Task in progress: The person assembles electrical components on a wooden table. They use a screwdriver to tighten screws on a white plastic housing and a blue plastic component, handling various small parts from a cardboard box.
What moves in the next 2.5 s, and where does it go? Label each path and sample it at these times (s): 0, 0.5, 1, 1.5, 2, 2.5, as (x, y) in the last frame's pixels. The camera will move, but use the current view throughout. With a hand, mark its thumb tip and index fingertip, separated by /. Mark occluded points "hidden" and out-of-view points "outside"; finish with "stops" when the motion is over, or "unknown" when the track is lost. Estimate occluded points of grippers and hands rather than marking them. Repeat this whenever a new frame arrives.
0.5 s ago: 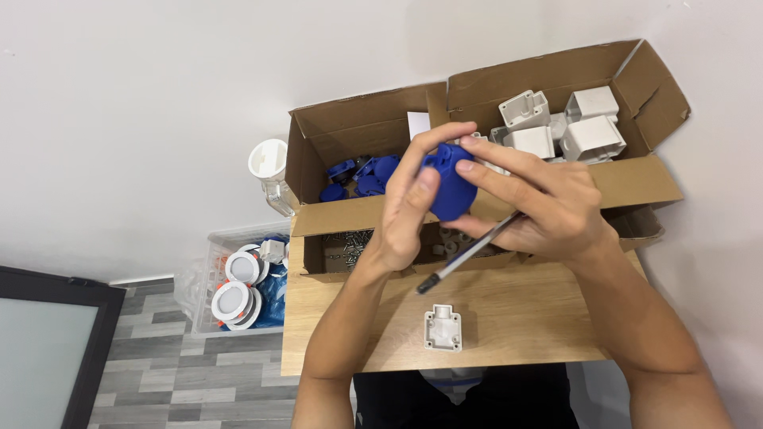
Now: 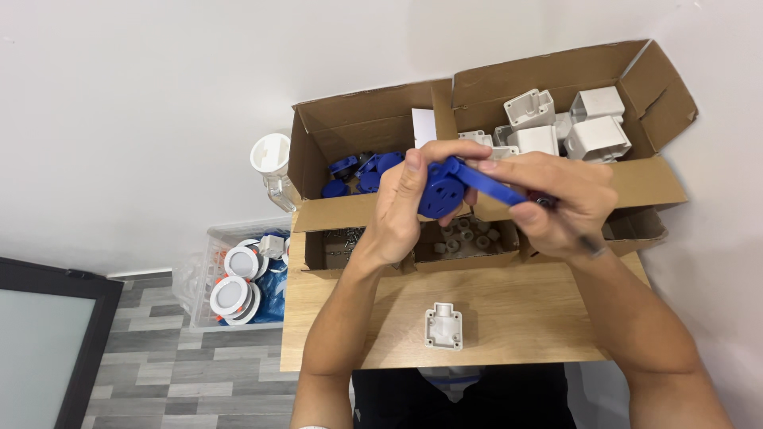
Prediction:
screwdriver with orange handle: (563, 222) (594, 135) (588, 134) (587, 143) (588, 154) (583, 164)
right hand: (508, 204)/(485, 171) (552, 145)/(529, 193) (551, 145)/(522, 186) (550, 153)/(524, 198) (548, 159)/(526, 206) (536, 169)/(511, 194)

